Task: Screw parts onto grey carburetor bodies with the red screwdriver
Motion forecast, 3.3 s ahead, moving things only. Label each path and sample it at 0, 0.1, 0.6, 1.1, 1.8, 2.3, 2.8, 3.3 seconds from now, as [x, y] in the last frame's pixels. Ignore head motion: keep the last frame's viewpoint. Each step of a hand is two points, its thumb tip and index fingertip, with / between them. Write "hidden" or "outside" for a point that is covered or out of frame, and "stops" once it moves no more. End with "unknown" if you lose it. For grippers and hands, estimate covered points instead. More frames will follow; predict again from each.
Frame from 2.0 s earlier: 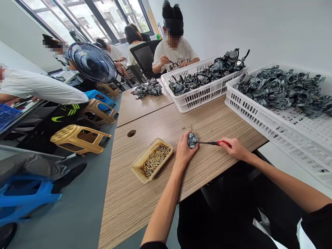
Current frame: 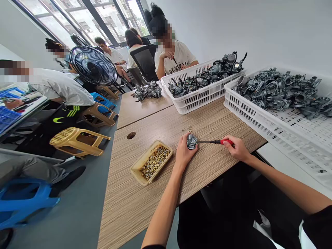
red-handled screwdriver: [219, 142] [219, 142] [219, 142] [219, 142] [219, 142] [219, 142] [220, 139] [213, 139]
right hand: [223, 141]/[222, 144] [222, 141]/[222, 144] [222, 142]/[222, 144] [220, 144]/[222, 143] [220, 144]/[223, 145] [222, 140]/[224, 145] [223, 139]/[225, 141] [194, 152]/[196, 132]

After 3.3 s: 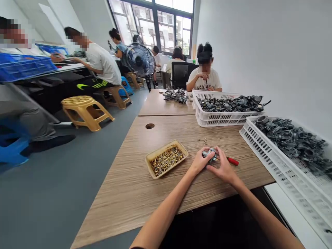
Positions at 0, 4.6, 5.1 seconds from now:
grey carburetor body: [211, 155] outside outside
right hand: [208, 165]/[214, 148] [292, 151]/[304, 148] [297, 155]/[307, 155]

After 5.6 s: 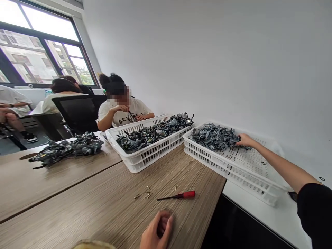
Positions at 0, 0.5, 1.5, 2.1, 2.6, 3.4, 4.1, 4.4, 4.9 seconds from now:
red-handled screwdriver: [181, 196] [181, 196] hidden [183, 193] [187, 188] [192, 172] [191, 173] stops
grey carburetor body: [235, 140] [207, 150] [167, 213] [172, 210] [166, 207] [178, 201] [172, 208] stops
small brass screw: [175, 187] [175, 187] [175, 187] [175, 187] [175, 187] [175, 187] [179, 186] [179, 185] [166, 205]
right hand: [235, 143]/[236, 138] [208, 158]/[203, 143] [163, 210]/[167, 209] [174, 190]/[176, 188] [188, 186]/[187, 181] [195, 174]/[195, 176] stops

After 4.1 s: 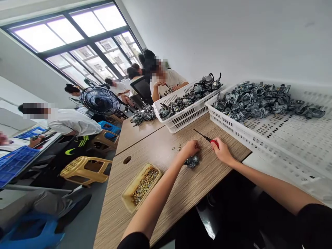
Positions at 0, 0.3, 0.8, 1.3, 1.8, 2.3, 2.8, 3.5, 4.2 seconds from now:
red-handled screwdriver: [210, 140] [210, 140] [209, 141] [209, 141] [209, 141] [209, 141] [206, 145] [201, 149] [200, 151]
grey carburetor body: [192, 161] [192, 161] [192, 161] [191, 161] [191, 161] [189, 156] [187, 154] stops
small brass screw: [199, 147] [199, 147] [183, 159] hidden hidden hidden hidden hidden hidden
left hand: [197, 150]/[198, 149] [196, 148]/[198, 148] [183, 160]/[183, 160] [186, 164]/[186, 165] [190, 162]/[189, 161] [190, 155]/[188, 154] [187, 154]/[186, 152] [187, 155]/[186, 152] [188, 155]/[183, 148]
right hand: [211, 141]/[213, 145] [211, 141]/[213, 145] [210, 142]/[212, 145] [211, 142]/[212, 145] [210, 142]/[212, 146] [210, 142]/[212, 146] [207, 145]/[207, 146] [206, 149]/[200, 148] [204, 151]/[200, 151]

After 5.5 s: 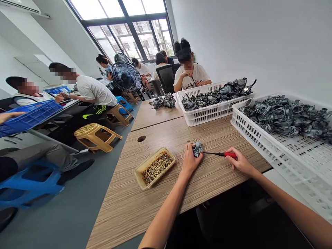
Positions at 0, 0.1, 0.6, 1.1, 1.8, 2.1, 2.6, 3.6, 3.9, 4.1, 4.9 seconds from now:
left hand: [200, 152]/[196, 146] [200, 152]/[195, 146] [202, 154]/[196, 139] stops

